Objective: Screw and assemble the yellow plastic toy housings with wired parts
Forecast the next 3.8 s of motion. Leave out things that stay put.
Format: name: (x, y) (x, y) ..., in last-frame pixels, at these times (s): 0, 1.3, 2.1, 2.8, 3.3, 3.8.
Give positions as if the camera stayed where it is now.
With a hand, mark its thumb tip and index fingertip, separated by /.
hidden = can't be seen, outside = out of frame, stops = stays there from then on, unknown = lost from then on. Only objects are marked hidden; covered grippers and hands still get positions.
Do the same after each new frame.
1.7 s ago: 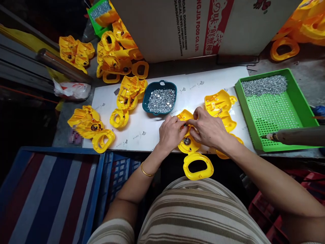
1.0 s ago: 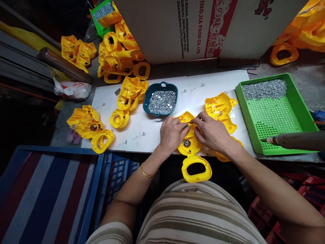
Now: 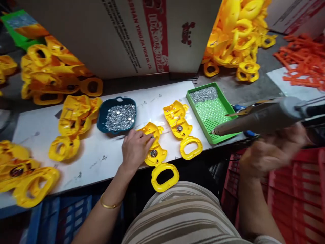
gray electric screwdriver: (264, 117) (279, 94) (277, 96) (236, 116) (185, 104) (179, 106)
left hand: (154, 137)/(152, 135) (155, 137)/(151, 135) (155, 137)/(151, 134) (155, 138)/(154, 138) (155, 139)/(152, 142) (155, 139)/(153, 141)
right hand: (252, 135)/(265, 114) (240, 100)/(236, 101) (239, 102)/(240, 98) (226, 119)/(227, 104) (150, 128)/(150, 117) (147, 127)/(148, 122)

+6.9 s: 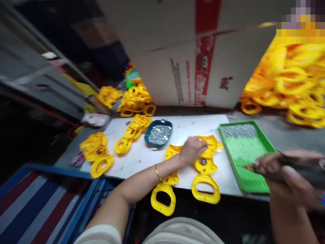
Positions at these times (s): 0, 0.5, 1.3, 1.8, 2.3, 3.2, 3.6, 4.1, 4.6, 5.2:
gray electric screwdriver: (297, 171) outside outside outside outside outside outside (316, 146) (311, 150) (287, 145)
yellow toy housing with loop handle: (205, 163) (213, 157) (212, 160) (217, 161) (212, 162) (209, 159) (212, 159) (212, 156) (210, 157) (206, 158)
left hand: (207, 150)/(207, 149) (202, 144)/(204, 146) (208, 147)/(208, 146) (207, 149)/(210, 150) (204, 150)/(205, 150) (201, 147)/(201, 148) (202, 146)/(201, 146) (202, 146)/(201, 148) (203, 146)/(204, 143) (203, 148)/(205, 148)
right hand: (287, 173)/(292, 159) (297, 164)/(302, 153) (301, 167)/(301, 153) (291, 163)/(296, 152) (294, 166)/(296, 154) (291, 157)/(293, 147) (277, 149)/(278, 141) (260, 145)/(262, 138) (259, 145)/(262, 138) (260, 143)/(263, 135)

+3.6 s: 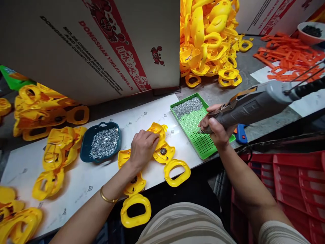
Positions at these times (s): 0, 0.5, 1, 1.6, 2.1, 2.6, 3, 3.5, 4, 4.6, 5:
gray electric screwdriver: (251, 106) (232, 105) (230, 111) (209, 117) (188, 98) (193, 107) (199, 112) (202, 117) (226, 108) (184, 110) (175, 109)
right hand: (209, 119)/(209, 110) (198, 119)/(199, 111) (196, 120)/(198, 111) (189, 123)/(191, 111) (158, 122)/(158, 109) (168, 122)/(170, 111) (173, 124)/(177, 113) (179, 127)/(179, 115) (180, 130)/(179, 117) (159, 131)/(158, 120) (149, 133)/(147, 120)

